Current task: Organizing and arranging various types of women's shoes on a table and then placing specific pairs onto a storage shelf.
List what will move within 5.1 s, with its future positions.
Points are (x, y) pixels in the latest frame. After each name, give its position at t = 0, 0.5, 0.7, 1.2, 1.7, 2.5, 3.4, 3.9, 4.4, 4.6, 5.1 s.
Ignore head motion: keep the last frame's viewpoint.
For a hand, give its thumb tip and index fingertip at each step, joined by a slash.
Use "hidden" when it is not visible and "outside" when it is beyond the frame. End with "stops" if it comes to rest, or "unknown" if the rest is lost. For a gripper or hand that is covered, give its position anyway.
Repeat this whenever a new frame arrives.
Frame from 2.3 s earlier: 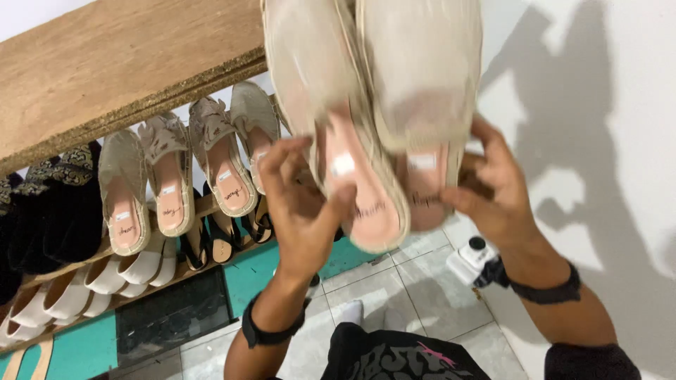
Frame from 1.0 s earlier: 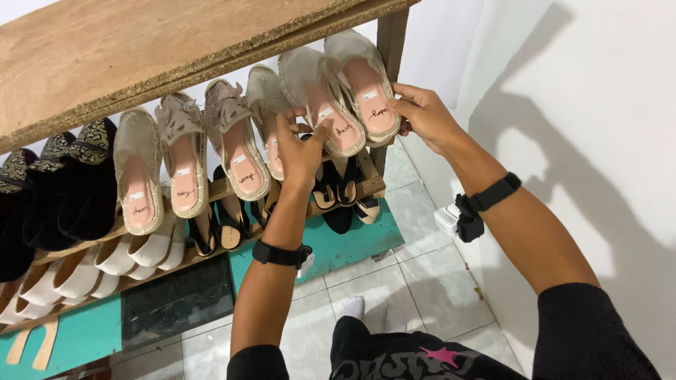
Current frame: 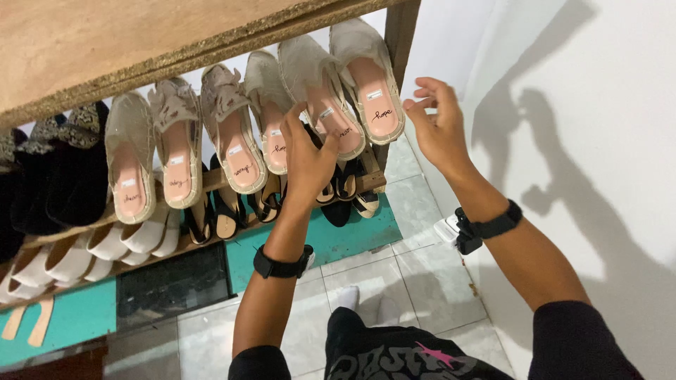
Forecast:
beige espadrille mule: (320, 95) (320, 157) hidden hidden hidden hidden hidden hidden hidden hidden hidden
left hand: (335, 133)/(303, 103) (173, 341)/(162, 323) outside outside unknown
right hand: (408, 104)/(418, 82) (337, 271)/(333, 263) (256, 334)/(251, 327) outside outside unknown

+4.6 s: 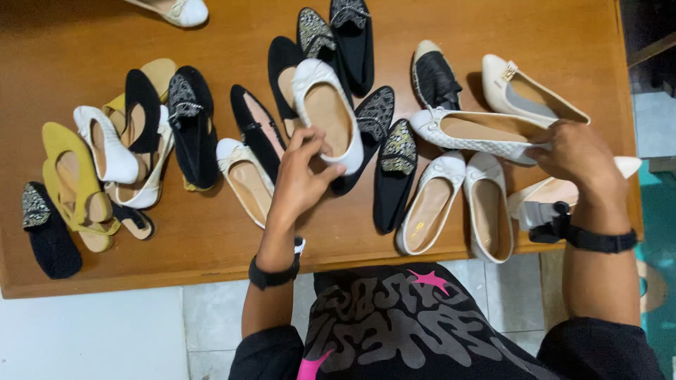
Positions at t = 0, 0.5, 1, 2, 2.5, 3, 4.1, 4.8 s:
white quilted ballet flat with bow: (327, 114) (299, 217) (297, 238) (307, 245) (312, 242) stops
white quilted ballet flat with bow: (478, 133) (377, 180) (354, 210) (357, 234) (357, 239) (347, 221) (354, 228) (356, 230)
left hand: (341, 170)/(327, 158) (308, 271)/(307, 261) (299, 265)/(286, 250) (301, 264)/(295, 240) (303, 263)/(297, 249) (301, 257)/(295, 248) (303, 250)/(295, 243) (305, 256)/(297, 241)
right hand: (530, 157)/(531, 146) (385, 241)/(398, 237) (360, 260)/(380, 247) (355, 271)/(372, 252) (358, 276)/(371, 265) (359, 251)/(366, 242) (362, 266)/(373, 248) (365, 263)/(374, 248)

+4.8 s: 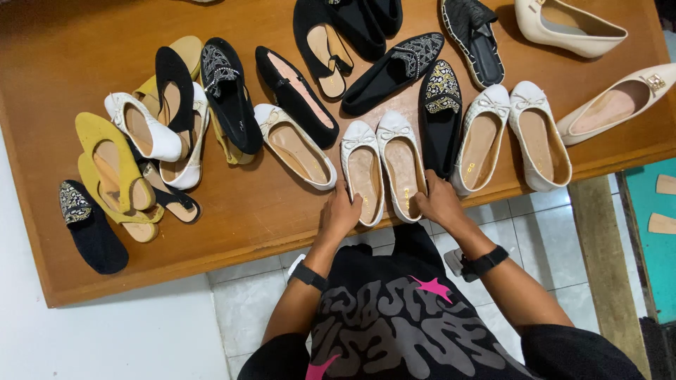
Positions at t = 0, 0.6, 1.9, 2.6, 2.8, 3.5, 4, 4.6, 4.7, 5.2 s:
white quilted ballet flat with bow: (362, 172) (360, 166) (633, 232) outside outside outside outside outside outside outside
white quilted ballet flat with bow: (401, 167) (396, 156) (661, 260) outside outside outside outside outside outside outside
left hand: (358, 195)/(346, 185) (364, 197)/(349, 180) (561, 256)/(571, 214) outside outside outside outside outside outside outside
right hand: (419, 192)/(425, 177) (410, 194)/(415, 167) (597, 292)/(624, 271) outside outside outside outside outside outside outside

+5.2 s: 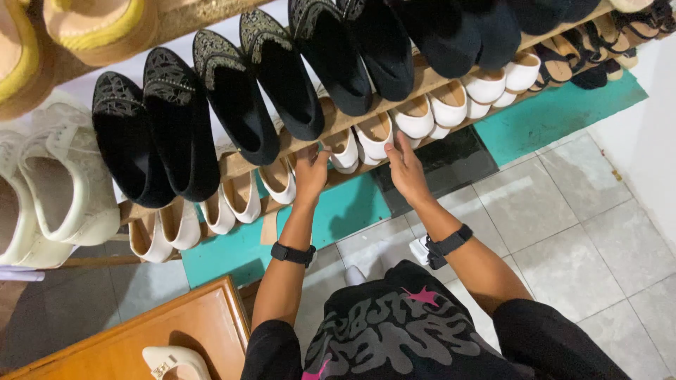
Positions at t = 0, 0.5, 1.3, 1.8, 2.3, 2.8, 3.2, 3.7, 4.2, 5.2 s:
white quilted ballet flat with bow: (340, 147) (327, 163) hidden hidden hidden hidden hidden hidden hidden hidden
left hand: (326, 149)/(316, 139) (293, 226)/(283, 212) outside outside outside outside outside outside outside outside
right hand: (390, 147)/(400, 135) (379, 206)/(384, 198) outside outside outside outside outside outside outside outside

